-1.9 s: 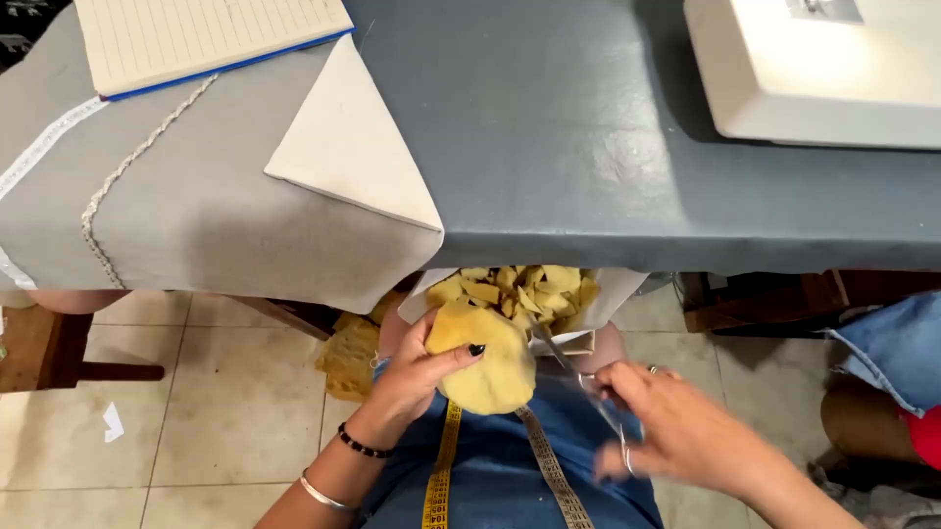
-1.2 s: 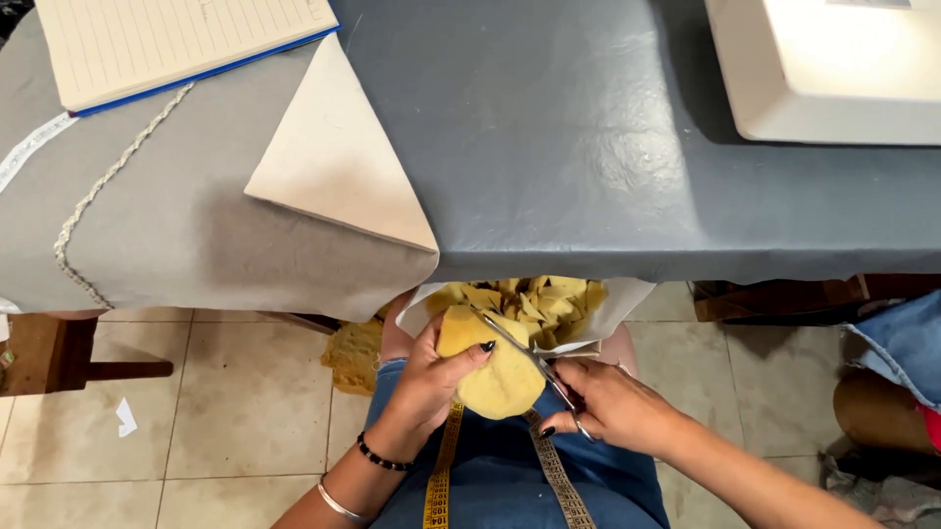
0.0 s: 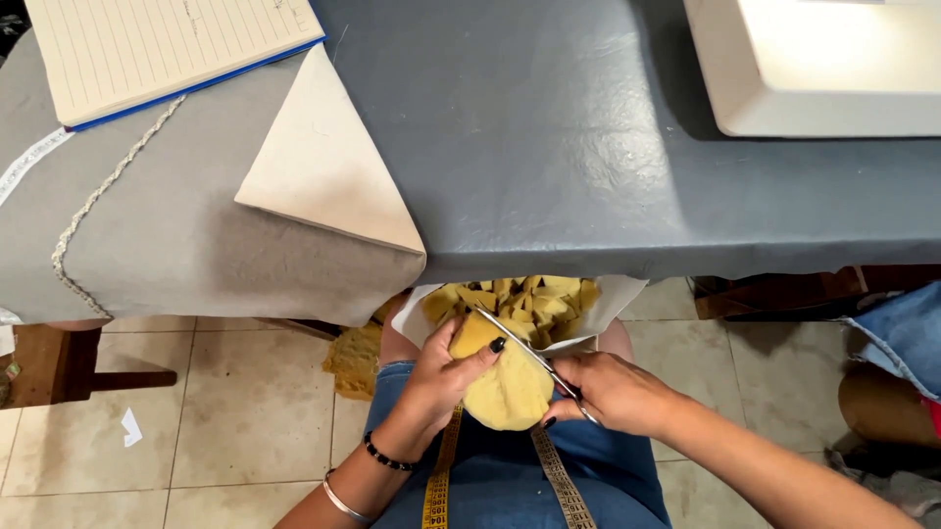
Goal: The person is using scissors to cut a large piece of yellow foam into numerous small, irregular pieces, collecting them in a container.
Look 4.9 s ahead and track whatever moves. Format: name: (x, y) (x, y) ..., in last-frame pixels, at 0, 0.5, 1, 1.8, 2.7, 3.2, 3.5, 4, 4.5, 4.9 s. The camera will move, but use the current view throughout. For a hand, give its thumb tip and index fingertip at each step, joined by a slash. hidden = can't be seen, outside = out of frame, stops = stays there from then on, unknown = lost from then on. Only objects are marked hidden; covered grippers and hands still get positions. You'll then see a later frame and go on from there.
large yellow foam piece: (501, 375) (502, 379) (507, 381) (500, 378) (495, 376) (483, 364) (493, 376) (484, 364) (499, 364) (490, 358)
metal scissors: (543, 364) (558, 362) (548, 353) (552, 359) (550, 356) (574, 357) (552, 360) (578, 352) (554, 352) (579, 356)
left hand: (499, 349)/(490, 324) (498, 361)/(497, 318) (511, 345)/(500, 316) (499, 344)/(481, 318) (504, 354)/(490, 321) (489, 341)/(474, 312) (501, 354)/(495, 328) (495, 348)/(489, 313) (512, 346)/(507, 322) (497, 351)/(485, 314)
right hand: (545, 422)/(552, 389) (571, 444)/(579, 377) (555, 409)/(583, 376) (551, 416)/(581, 387) (550, 418)/(574, 370) (576, 424)/(588, 383) (551, 419)/(575, 387) (576, 412)/(588, 372) (556, 406)/(582, 376) (586, 425)/(602, 382)

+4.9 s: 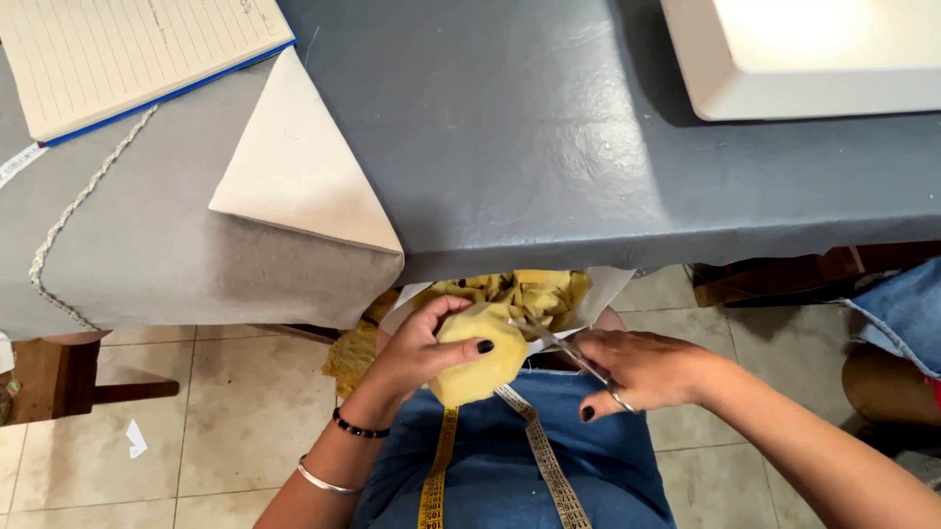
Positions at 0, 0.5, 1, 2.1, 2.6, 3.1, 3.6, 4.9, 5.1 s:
metal scissors: (568, 350) (542, 354) (550, 357) (539, 361) (544, 370) (537, 363) (549, 358) (533, 345) (543, 339)
left hand: (484, 349)/(472, 312) (497, 344)/(488, 324) (476, 332)/(467, 296) (488, 344)/(477, 310) (481, 348)/(468, 301) (485, 343)/(466, 291) (471, 342)/(460, 306) (479, 332)/(457, 293) (471, 325)/(459, 288)
right hand: (576, 419)/(593, 374) (544, 407)/(574, 384) (559, 436)/(572, 374) (538, 416)/(556, 389) (562, 426)/(561, 408) (530, 416)/(560, 390) (554, 430)/(561, 374) (526, 394)/(557, 381) (543, 394)/(559, 376)

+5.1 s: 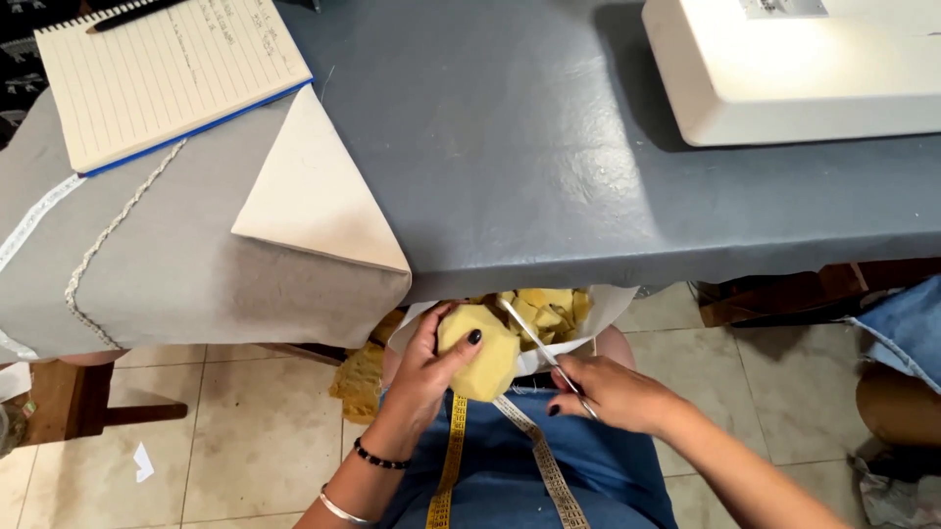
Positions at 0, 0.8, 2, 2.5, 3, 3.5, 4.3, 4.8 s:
large yellow foam piece: (478, 353) (484, 357) (483, 350) (502, 370) (470, 338) (466, 429) (473, 453) (489, 456)
metal scissors: (547, 354) (548, 362) (544, 363) (584, 362) (629, 327) (621, 370) (570, 399) (598, 336)
left hand: (476, 340)/(464, 304) (487, 346)/(473, 313) (484, 337)/(469, 310) (501, 366)/(514, 333) (482, 324)/(476, 317) (479, 417)/(496, 397) (481, 440)/(506, 397) (495, 448)/(508, 400)
right hand: (548, 408)/(564, 391) (543, 403)/(568, 392) (539, 409)/(567, 392) (593, 405)/(621, 392) (621, 359)/(653, 361) (628, 437)/(621, 411) (571, 417)/(594, 403) (603, 316)/(622, 320)

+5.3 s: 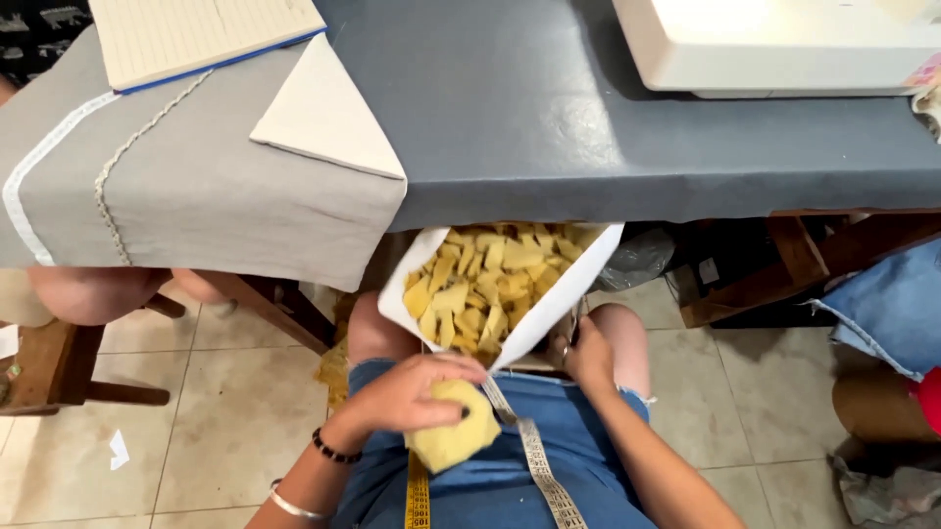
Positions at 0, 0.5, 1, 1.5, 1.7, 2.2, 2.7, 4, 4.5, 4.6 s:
large yellow foam piece: (451, 425) (445, 413) (464, 291) (480, 323) (473, 312) (471, 308) (473, 308) (458, 300) (472, 314) (469, 311)
metal scissors: (575, 323) (662, 322) (610, 353) (526, 337) (522, 328) (524, 341) (522, 342) (538, 329) (518, 338) (517, 340)
left hand: (464, 416)/(482, 383) (453, 396)/(486, 388) (468, 287)/(461, 253) (482, 315)/(483, 288) (477, 308)/(471, 270) (474, 298)/(473, 273) (476, 301)/(470, 272) (460, 289)/(455, 270) (480, 307)/(470, 277) (479, 312)/(458, 275)
right hand: (558, 338)/(571, 331) (626, 333)/(628, 330) (620, 377)/(603, 412) (509, 388)/(537, 373) (509, 377)/(545, 374) (511, 400)/(546, 375) (507, 388)/(543, 382) (525, 378)/(549, 378) (504, 385)/(540, 380) (502, 385)/(538, 384)

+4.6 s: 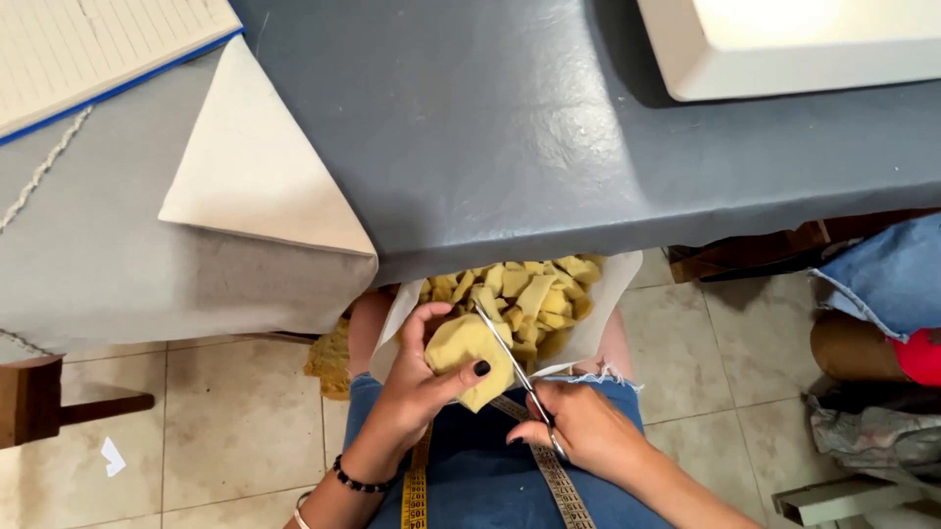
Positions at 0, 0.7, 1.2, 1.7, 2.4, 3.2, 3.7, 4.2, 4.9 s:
large yellow foam piece: (469, 360) (478, 358) (472, 356) (466, 349) (463, 343) (466, 350) (481, 356) (477, 341) (471, 342)
metal scissors: (522, 376) (523, 377) (523, 379) (542, 377) (547, 362) (540, 367) (526, 374) (555, 365) (527, 366)
left hand: (481, 367)/(452, 312) (480, 352)/(472, 313) (469, 373)/(463, 311) (468, 363)/(451, 310) (472, 358)/(449, 307) (469, 363)/(456, 312) (475, 357)/(481, 316) (484, 360)/(471, 297) (484, 353)/(462, 310)
right hand: (510, 435)/(546, 421) (510, 445)/(539, 419) (510, 440)/(546, 429) (534, 457)/(554, 394) (541, 429)/(562, 390) (538, 429)/(569, 406) (517, 438)/(553, 408) (545, 430)/(559, 383) (517, 425)/(552, 405)

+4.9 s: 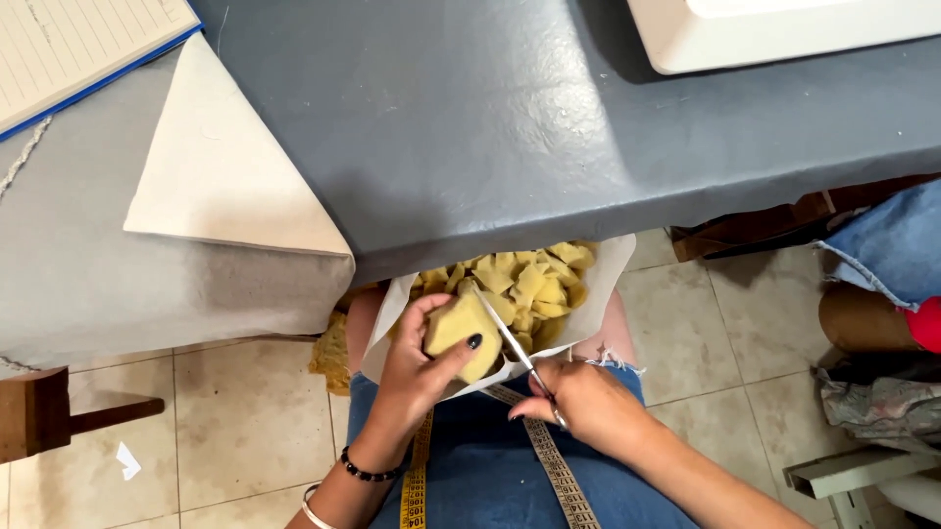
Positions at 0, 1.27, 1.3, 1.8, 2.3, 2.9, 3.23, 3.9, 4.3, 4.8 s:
left hand: (476, 347)/(453, 304) (485, 363)/(468, 321) (488, 364)/(472, 325) (466, 349)/(439, 309) (473, 352)/(464, 307) (473, 349)/(475, 326) (466, 345)/(459, 300) (477, 347)/(469, 312) (460, 339)/(445, 292) (477, 350)/(470, 319)
right hand: (515, 418)/(550, 396) (510, 439)/(542, 372) (505, 440)/(540, 373) (520, 419)/(550, 399) (505, 421)/(544, 405) (504, 438)/(536, 410) (512, 423)/(549, 405) (500, 429)/(546, 397) (515, 442)/(533, 371) (502, 435)/(550, 393)

